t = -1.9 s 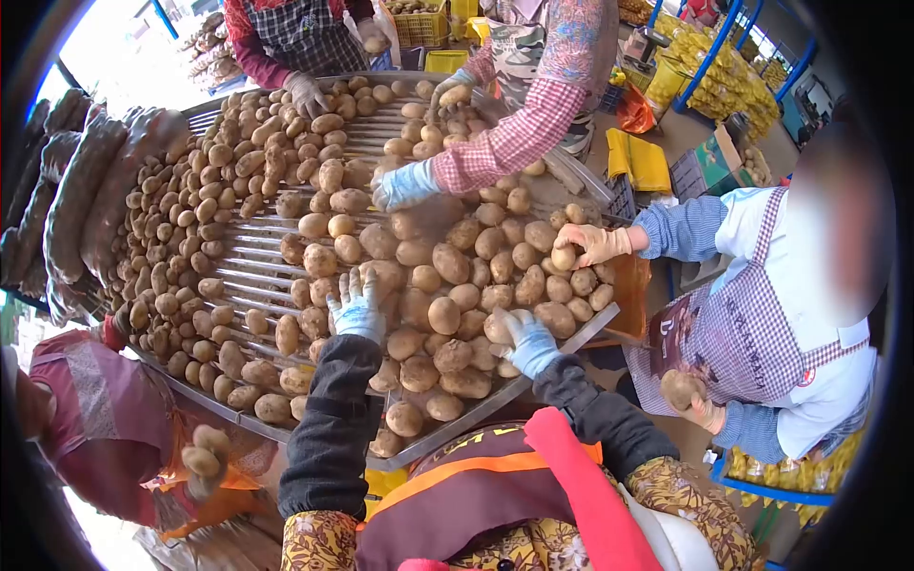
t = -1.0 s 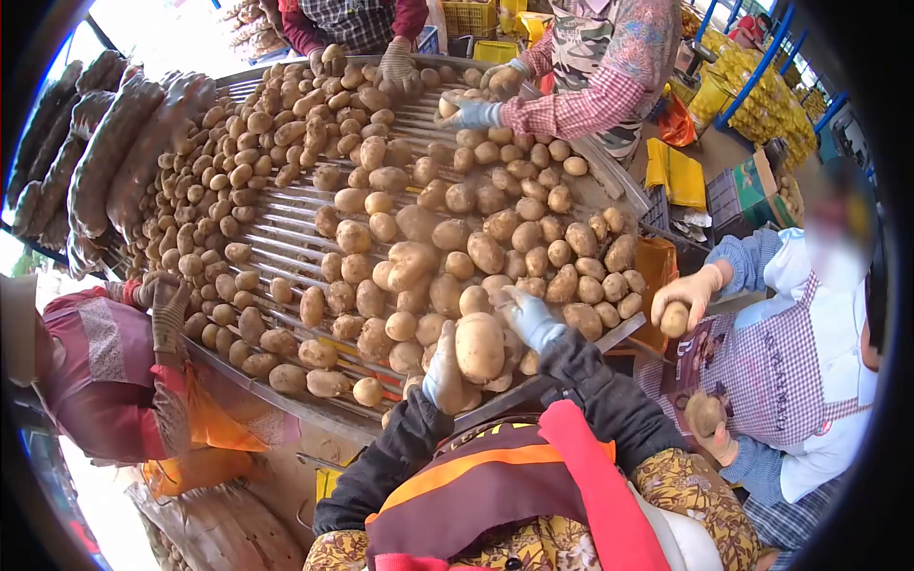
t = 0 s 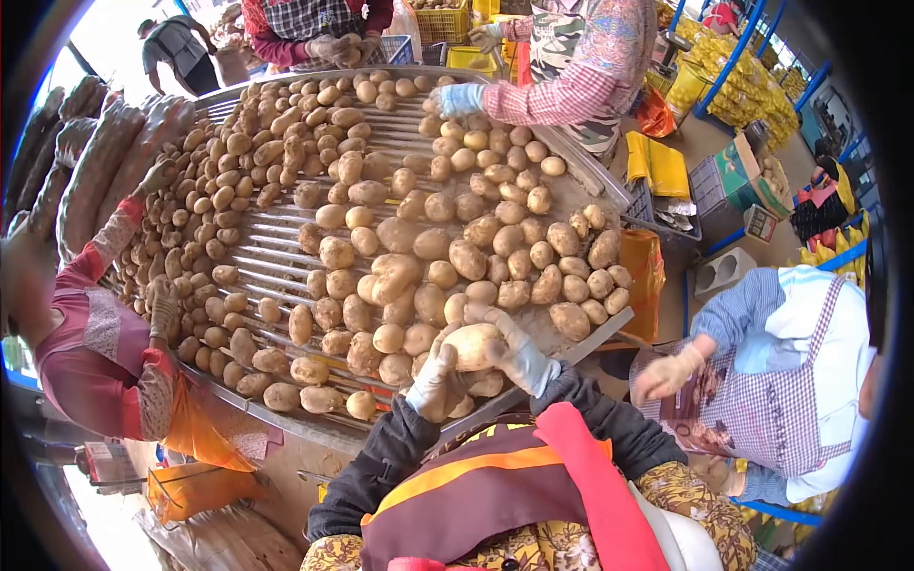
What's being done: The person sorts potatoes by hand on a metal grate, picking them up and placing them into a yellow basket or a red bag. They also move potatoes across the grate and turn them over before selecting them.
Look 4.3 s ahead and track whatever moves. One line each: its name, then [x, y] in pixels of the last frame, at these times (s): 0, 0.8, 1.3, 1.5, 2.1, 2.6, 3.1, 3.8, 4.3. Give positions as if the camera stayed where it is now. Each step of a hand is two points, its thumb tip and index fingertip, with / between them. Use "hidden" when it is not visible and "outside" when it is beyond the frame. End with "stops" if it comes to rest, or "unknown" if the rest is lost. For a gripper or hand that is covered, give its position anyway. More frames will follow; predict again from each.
large pale oval potato: [474, 347] [393, 395] outside hidden hidden hidden hidden hidden hidden
smooth round potato: hidden hidden hidden hidden hidden hidden [444, 325] [434, 343] [388, 371]
left hand: [443, 345]/[478, 326] [352, 393]/[389, 376] outside [183, 563]/[179, 555] [414, 391]/[396, 348] [412, 400]/[389, 360] [396, 339]/[396, 310] [445, 356]/[421, 318] [373, 356]/[399, 352]
right hand: [496, 324]/[475, 310] [468, 333]/[461, 309] [420, 343]/[412, 332] [402, 360]/[383, 341] [451, 381]/[442, 361] [426, 298]/[425, 280] [498, 324]/[499, 297] [426, 338]/[438, 332] [465, 332]/[466, 302]

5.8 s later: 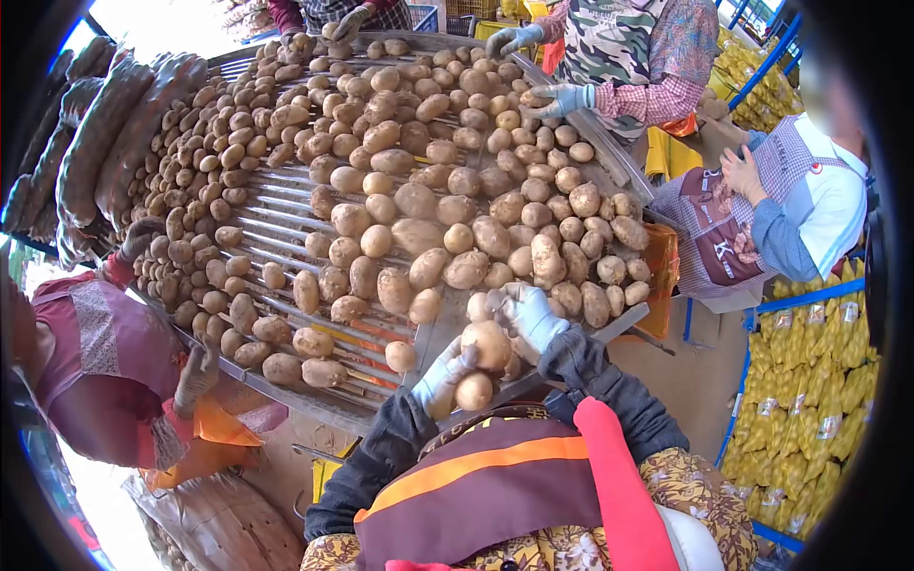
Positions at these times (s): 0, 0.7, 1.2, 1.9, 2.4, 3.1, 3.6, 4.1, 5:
smooth round potato: [474, 391] [472, 371] [467, 374] [469, 377] [377, 426] [397, 430] [319, 489] hidden hidden
mottled tan potato: [486, 345] [483, 327] [481, 330] [478, 333] [386, 382] [391, 390] [483, 333] [661, 289] hidden
left hand: [472, 346]/[496, 340] [455, 318]/[492, 326] [453, 323]/[484, 311] [453, 330]/[468, 311] [347, 377]/[393, 361] [353, 392]/[383, 369] [292, 469]/[317, 470] [307, 410]/[276, 398] [463, 329]/[444, 283]
right hand: [488, 301]/[485, 306] [500, 287]/[475, 299] [481, 291]/[465, 299] [488, 299]/[479, 304] [498, 292]/[498, 291] [408, 410]/[390, 366] [488, 337]/[471, 311] [673, 281]/[664, 278] [504, 251]/[511, 212]

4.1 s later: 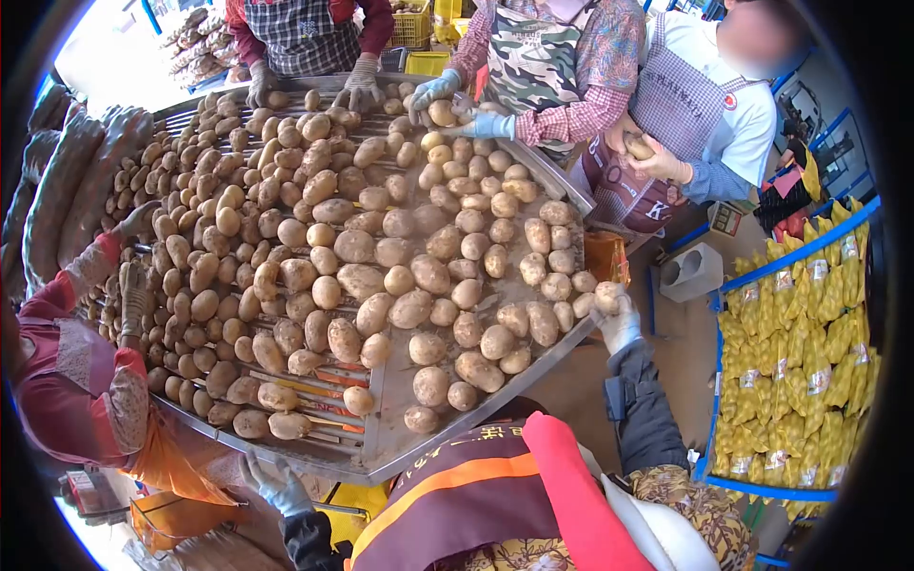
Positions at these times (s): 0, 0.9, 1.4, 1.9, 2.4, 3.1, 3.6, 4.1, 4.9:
small round potato: hidden hidden hidden hidden hidden hidden [400, 408] [386, 432] [364, 467]
left hand: [280, 461]/[250, 453] [413, 368]/[388, 327] [413, 370]/[390, 319] [428, 375]/[425, 344] [441, 406]/[437, 371] [452, 397]/[452, 366] [388, 381]/[405, 383] [413, 407]/[373, 392] [326, 451]/[352, 434]
right hand: [618, 289]/[610, 287] [442, 289]/[444, 249] [437, 344]/[418, 301] [511, 316]/[510, 292] [461, 310]/[460, 287] [490, 316]/[487, 298] [474, 337]/[478, 318] [448, 363]/[428, 333] [389, 414]/[356, 403]

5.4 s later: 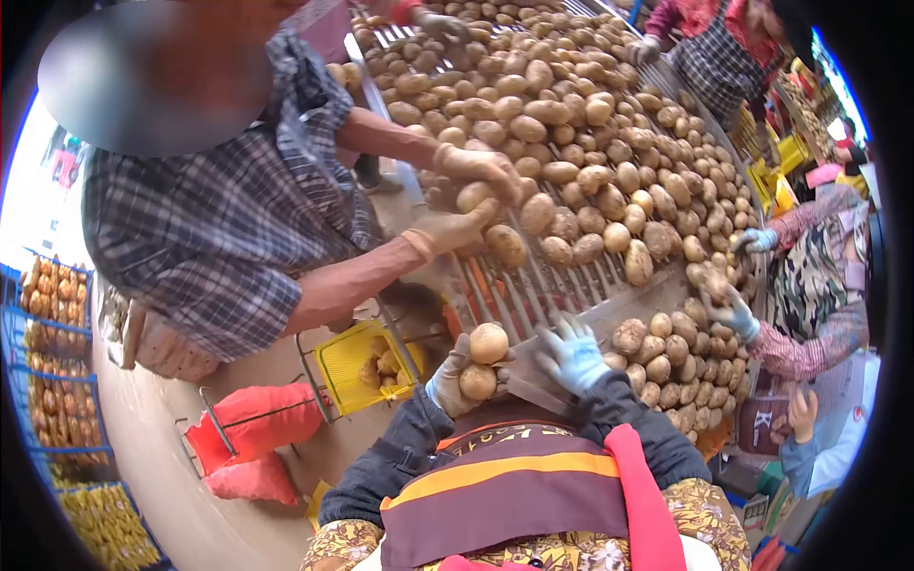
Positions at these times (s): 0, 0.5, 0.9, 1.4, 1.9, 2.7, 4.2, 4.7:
small round potato: [478, 383] [367, 430] [315, 470] hidden hidden hidden hidden hidden
small round pale potato: [488, 343] [363, 393] [302, 454] hidden hidden hidden hidden hidden
left hand: [455, 336]/[498, 337] [337, 407]/[366, 394] [281, 465]/[294, 452] [294, 407]/[278, 397] [584, 393]/[601, 372] [596, 168]/[582, 149] [599, 395]/[607, 372] [611, 316]/[614, 316]
right hand: [552, 350]/[554, 321] [485, 387]/[464, 355] [490, 383]/[468, 355] [483, 382]/[468, 347] [616, 389]/[618, 370] [614, 166]/[614, 151] [631, 321]/[642, 298] [653, 278]/[660, 261]

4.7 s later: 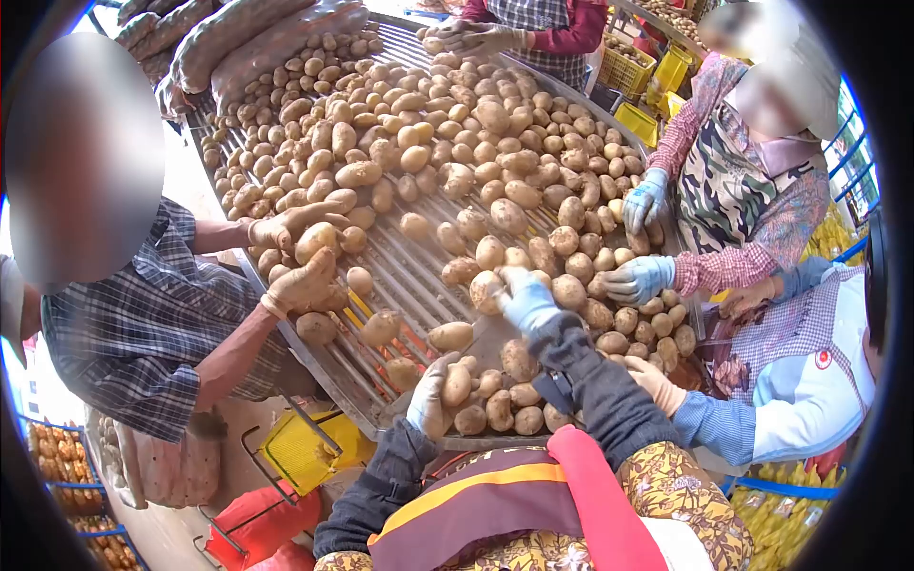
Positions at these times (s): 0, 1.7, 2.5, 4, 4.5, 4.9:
smooth tan potato: [456, 385] [472, 457] [478, 444] [386, 486] [355, 496] [296, 454]
yellowish oval potato: [487, 293] [494, 411] [493, 394] [368, 447] [334, 463] [272, 460]
small golden potato: hidden hidden hidden [435, 437] [379, 450] [346, 441]
left hand: [438, 360]/[455, 353] [481, 415]/[494, 387] [477, 382]/[510, 394] [371, 455]/[366, 424] [329, 468]/[341, 444] [282, 461]/[303, 451]
right hand: [487, 298]/[495, 275] [492, 369]/[487, 368] [480, 399]/[489, 373] [407, 423]/[407, 421] [349, 438]/[354, 436] [335, 416]/[332, 427]

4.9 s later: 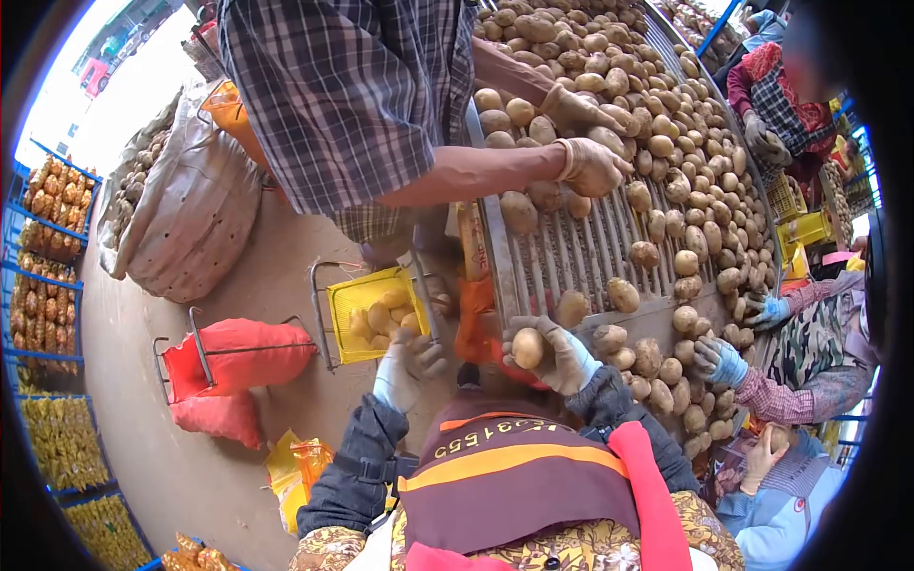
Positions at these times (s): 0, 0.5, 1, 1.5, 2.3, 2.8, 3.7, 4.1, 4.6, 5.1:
yellowish oval potato: [380, 320] [401, 323] hidden hidden hidden hidden hidden hidden hidden hidden
small golden potato: [528, 347] [502, 343] [455, 331] [408, 320] hidden hidden hidden hidden hidden hidden
left hand: [392, 327]/[412, 327] [470, 312]/[503, 313] [561, 332]/[574, 345] [382, 304]/[404, 297] [299, 338]/[315, 319] [592, 400]/[615, 372] [636, 358]/[652, 322] [638, 383]/[652, 354] [641, 397]/[658, 358] [638, 394]/[658, 362]
right hand: [540, 315]/[517, 324] [562, 337]/[565, 310] [575, 357]/[580, 323] [560, 360]/[559, 347] [557, 364]/[560, 353] [632, 427]/[647, 410] [712, 359]/[725, 353] [725, 320]/[734, 322] [685, 394]/[701, 375] [668, 408]/[681, 389]

